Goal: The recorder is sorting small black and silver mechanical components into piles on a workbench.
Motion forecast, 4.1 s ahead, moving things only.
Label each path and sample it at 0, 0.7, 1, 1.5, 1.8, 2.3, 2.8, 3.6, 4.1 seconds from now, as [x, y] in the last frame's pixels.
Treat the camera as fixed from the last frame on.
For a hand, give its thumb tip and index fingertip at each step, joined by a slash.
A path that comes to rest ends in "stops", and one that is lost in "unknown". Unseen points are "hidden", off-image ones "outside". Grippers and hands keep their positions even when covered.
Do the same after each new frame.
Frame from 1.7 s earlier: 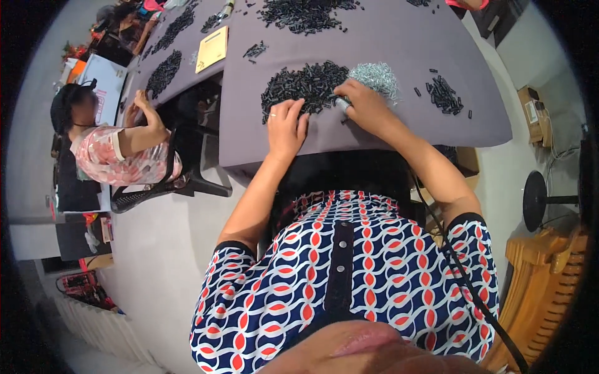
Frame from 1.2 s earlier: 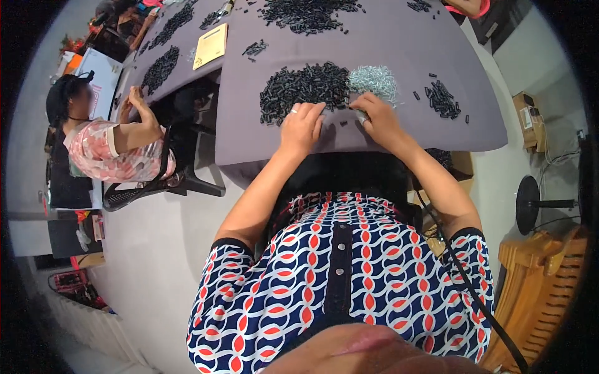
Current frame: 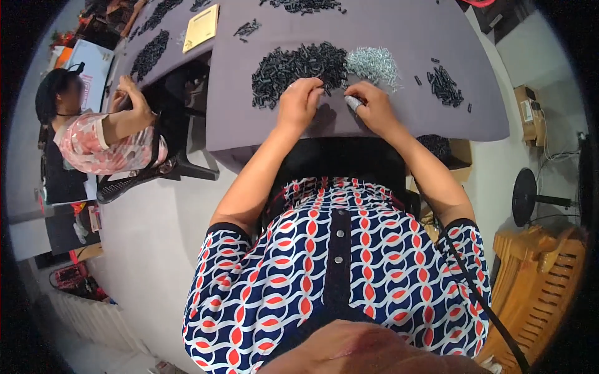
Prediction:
small black plastic sleeve: [323, 88] [319, 109] [317, 109] [316, 111] stops
left hand: [320, 91]/[319, 85] [318, 113]/[317, 109] [316, 112]/[318, 108] [316, 113]/[317, 109] [314, 113]/[316, 108] [315, 115]/[317, 109] stops
right hand: [351, 101]/[349, 93] [355, 105]/[352, 98] [356, 102]/[350, 96] [356, 103]/[350, 95] [339, 97]/[329, 89] [392, 108]/[384, 94] [366, 95]/[355, 86] [367, 98]/[355, 90] [367, 101]/[350, 94]

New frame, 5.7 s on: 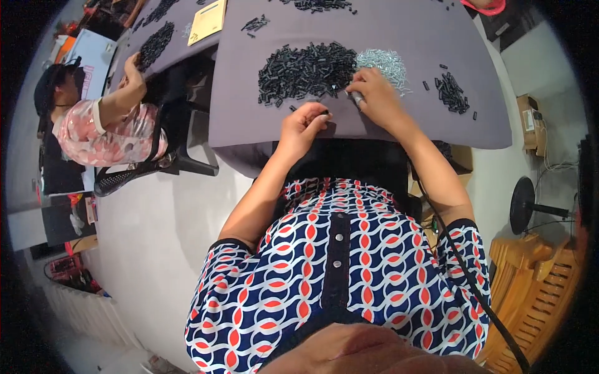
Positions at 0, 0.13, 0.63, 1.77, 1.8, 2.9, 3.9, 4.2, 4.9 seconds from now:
left hand: [323, 116]/[324, 112] [325, 115]/[326, 111] [325, 116]/[326, 112] [322, 115]/[326, 112] [322, 115]/[325, 112] [315, 110]/[319, 106] [325, 114]/[328, 113] [331, 120]/[334, 119] [326, 109]/[331, 112]
right hand: [359, 98]/[349, 92] [364, 95]/[356, 88] [356, 98]/[354, 91] [336, 114]/[332, 106] [337, 114]/[332, 106] [369, 106]/[360, 98] [336, 113]/[333, 109] [344, 118]/[340, 114] [352, 102]/[343, 90]

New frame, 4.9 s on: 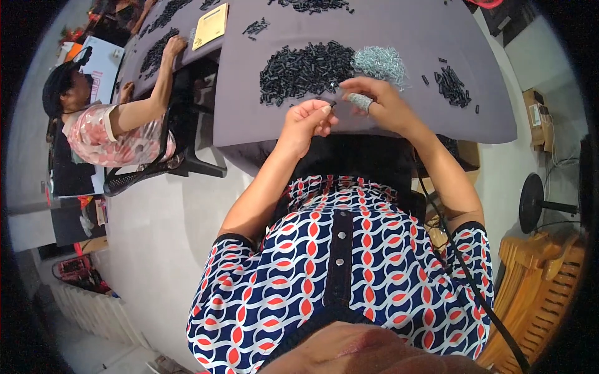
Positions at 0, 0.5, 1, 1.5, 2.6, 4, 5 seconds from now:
small black plastic sleeve: [332, 104] [335, 107] [338, 108] [341, 109] hidden [325, 106] [344, 130]
left hand: [326, 106]/[331, 109] [331, 111]/[334, 111] [333, 118]/[336, 115] [335, 111]/[341, 113] [357, 139]/[361, 144] [326, 110]/[325, 105] [342, 136]/[345, 129]
right hand: [350, 98]/[341, 86] [344, 110]/[346, 109] [348, 122]/[346, 120] [347, 121]/[346, 100] [358, 150]/[365, 139] [390, 97]/[385, 90] [350, 132]/[352, 127]

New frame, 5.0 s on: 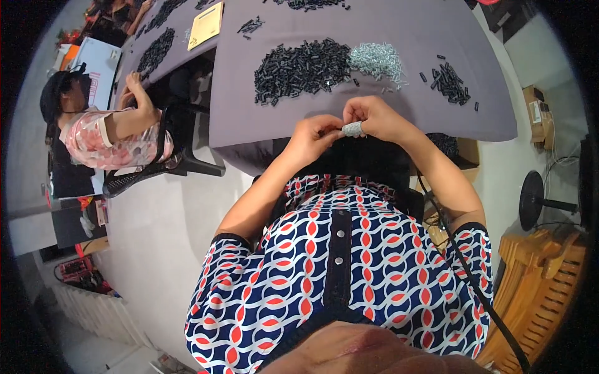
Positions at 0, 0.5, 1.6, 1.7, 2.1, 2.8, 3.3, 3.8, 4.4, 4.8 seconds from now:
small black plastic sleeve: [341, 129] [314, 104] [309, 107] [310, 106] [310, 110] [315, 109] [330, 112] [333, 115] [348, 122] [341, 114]
small silver screw: hidden hidden hidden hidden hidden [323, 100] [330, 110] [332, 112] hidden hidden
left hand: [338, 135]/[341, 128] [314, 108]/[315, 106] [308, 112]/[309, 107] [309, 111]/[309, 107] [310, 114]/[311, 107] [315, 113]/[315, 108] [329, 119]/[330, 115] [326, 113]/[332, 115] [346, 126]/[350, 125] [335, 115]/[338, 115]
right hand: [346, 132]/[348, 126] [343, 94]/[339, 89] [347, 89]/[340, 82] [349, 90]/[342, 83] [352, 92]/[345, 82] [331, 106]/[326, 99] [336, 114]/[334, 110] [340, 115]/[335, 111] [356, 122]/[348, 116] [352, 124]/[337, 103]

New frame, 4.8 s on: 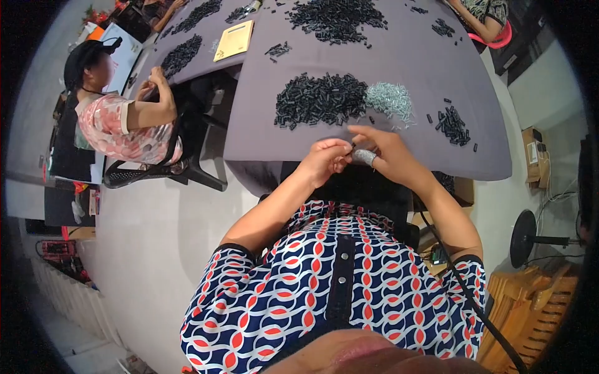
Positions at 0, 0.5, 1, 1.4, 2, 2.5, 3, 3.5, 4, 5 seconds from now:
small black plastic sleeve: [353, 146] hidden hidden hidden hidden [387, 148] hidden hidden hidden hidden
small black plastic sleeve: [372, 120] [372, 120] [372, 120] [372, 120] [372, 120] [372, 120] [372, 120] [354, 124] [336, 128] hidden
left hand: [347, 146]/[349, 146] [349, 154]/[351, 152] [355, 157]/[356, 155] [354, 145]/[356, 144] [356, 146]/[361, 150] [354, 145]/[355, 147] [342, 136]/[342, 127] [367, 122]/[370, 119] [332, 132]/[334, 129] [334, 104]/[335, 98]
right hand: [364, 155]/[352, 134] [360, 152]/[362, 151] [361, 154]/[365, 154] [358, 155]/[365, 146] [358, 154]/[364, 146] [382, 152]/[390, 144] [433, 127]/[440, 109] [415, 129]/[412, 115] [366, 128]/[358, 119] [379, 133]/[375, 124]

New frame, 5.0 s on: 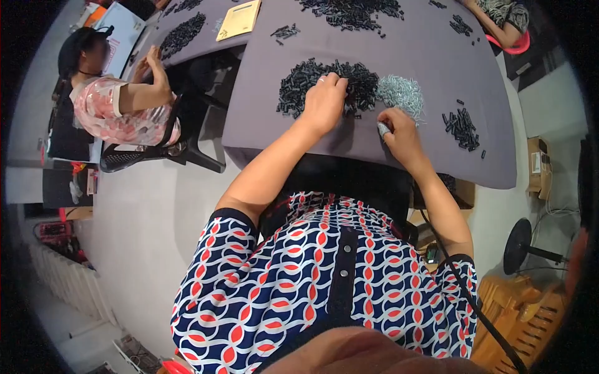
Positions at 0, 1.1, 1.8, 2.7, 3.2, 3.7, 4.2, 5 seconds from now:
small black plastic sleeve: hidden [348, 88] [353, 98] [352, 124] [356, 133] [358, 137] [362, 141] [347, 132]
left hand: [342, 93]/[344, 87] [343, 92]/[349, 85] [349, 99]/[350, 95] [346, 122]/[351, 118] [350, 131]/[354, 129] [352, 134]/[357, 134] [355, 140]/[360, 141] [341, 132]/[346, 134]
right hand: [387, 128]/[384, 118] [386, 129]/[383, 119] [385, 131]/[381, 119] [370, 137]/[366, 125] [367, 138]/[364, 130] [365, 144]/[362, 138] [375, 146]/[367, 138] [380, 123]/[377, 115]

